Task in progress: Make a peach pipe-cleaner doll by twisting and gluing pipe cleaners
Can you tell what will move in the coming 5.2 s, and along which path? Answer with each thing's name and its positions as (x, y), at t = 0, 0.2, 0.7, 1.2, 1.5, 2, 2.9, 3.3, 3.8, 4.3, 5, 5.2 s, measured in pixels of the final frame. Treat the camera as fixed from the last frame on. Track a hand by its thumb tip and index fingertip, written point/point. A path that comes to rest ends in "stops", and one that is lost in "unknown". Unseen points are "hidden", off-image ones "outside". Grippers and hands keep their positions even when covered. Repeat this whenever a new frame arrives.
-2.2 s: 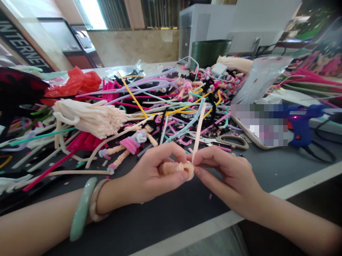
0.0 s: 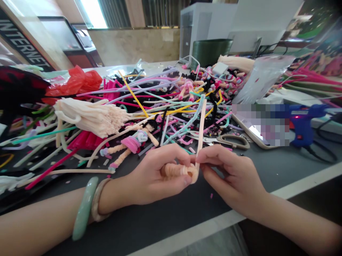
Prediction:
peach pipe-cleaner doll: (183, 171) (184, 172) (184, 175) (185, 177) (185, 178) (185, 177) (187, 185) (189, 195) (189, 198) (188, 195) (185, 182) (185, 182)
left hand: (191, 179)/(192, 173) (190, 180)/(194, 174) (190, 184)/(194, 177) (192, 186)/(196, 180) (193, 188)/(198, 182) (194, 188)/(199, 181) (194, 199)/(197, 187) (197, 211)/(205, 204) (194, 215)/(203, 205) (196, 212)/(195, 198) (190, 195)/(184, 179) (192, 197)/(187, 178)
right hand: (205, 166)/(198, 162) (206, 165)/(198, 162) (203, 165)/(200, 161) (202, 166)/(200, 163) (202, 167)/(201, 162) (201, 167)/(200, 164) (201, 163)/(198, 163) (200, 165)/(198, 157) (197, 168)/(191, 157) (199, 166)/(200, 163) (196, 167)/(200, 165) (196, 169)/(199, 160)

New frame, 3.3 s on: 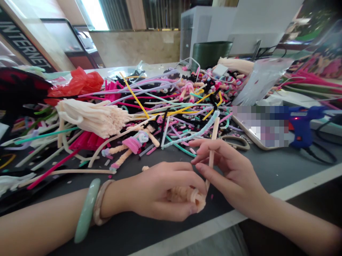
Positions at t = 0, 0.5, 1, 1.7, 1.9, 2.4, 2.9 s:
peach pipe-cleaner doll: (190, 196) (190, 198) (189, 195) (186, 182) (186, 182) (188, 185) (187, 182)
left hand: (198, 211)/(206, 204) (195, 215)/(204, 205) (197, 212)/(196, 198) (191, 195)/(185, 180) (193, 197)/(188, 179) (198, 201)/(193, 171) (198, 200)/(194, 166)
right hand: (201, 165)/(199, 158) (197, 169)/(192, 158) (200, 167)/(201, 164) (197, 167)/(201, 165) (197, 169)/(200, 161) (193, 175)/(206, 166) (195, 170)/(191, 170)

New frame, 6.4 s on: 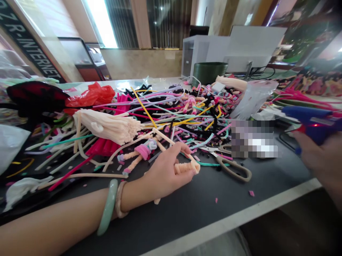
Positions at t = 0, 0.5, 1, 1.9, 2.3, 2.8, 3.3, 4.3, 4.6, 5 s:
blue hot glue gun: (315, 122) (257, 157) (260, 170) (253, 176) (250, 175) (249, 177) (252, 178) stops
right hand: (290, 134)/(299, 134) (236, 168)/(239, 163) (241, 183)/(234, 175) (238, 193)/(231, 181) (237, 192)/(230, 184) (237, 193)/(232, 185) (237, 192)/(235, 187) (236, 191)/(235, 185) (235, 191)/(235, 188) (235, 191)/(236, 189)

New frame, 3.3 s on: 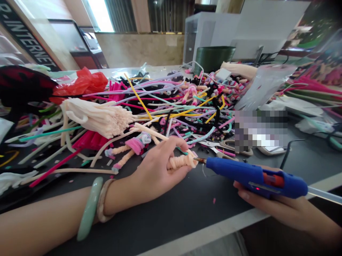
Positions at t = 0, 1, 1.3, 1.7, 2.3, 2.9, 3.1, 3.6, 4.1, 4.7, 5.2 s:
left hand: (187, 165)/(186, 153) (187, 165)/(187, 153) (187, 165)/(187, 153) (187, 166)/(187, 153) (187, 164)/(188, 152) (190, 161)/(183, 149) (189, 158)/(181, 147) stops

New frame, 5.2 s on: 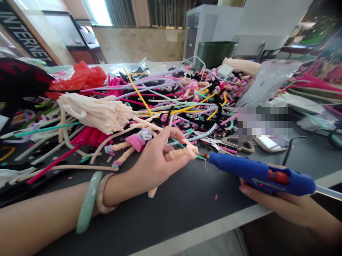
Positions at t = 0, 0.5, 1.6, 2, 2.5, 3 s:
blue hot glue gun: (262, 175) (262, 174) (262, 173) (270, 169) (270, 171) (270, 171)
left hand: (192, 154)/(183, 143) (192, 153)/(182, 143) (192, 155)/(182, 143) (193, 157)/(184, 144) (194, 161)/(185, 146) (194, 160)/(185, 146)
right hand: (240, 187)/(244, 182) (239, 188)/(241, 181) (242, 189)/(245, 180) (243, 186)/(241, 183) (247, 189)/(242, 187) (244, 189)/(243, 188)

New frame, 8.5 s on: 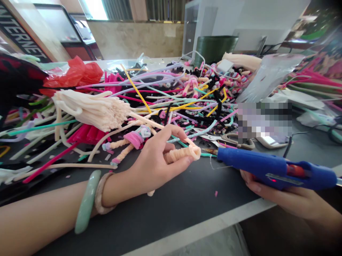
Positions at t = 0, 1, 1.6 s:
right hand: (244, 185)/(247, 182) (243, 183)/(244, 181) (246, 174)/(249, 177)

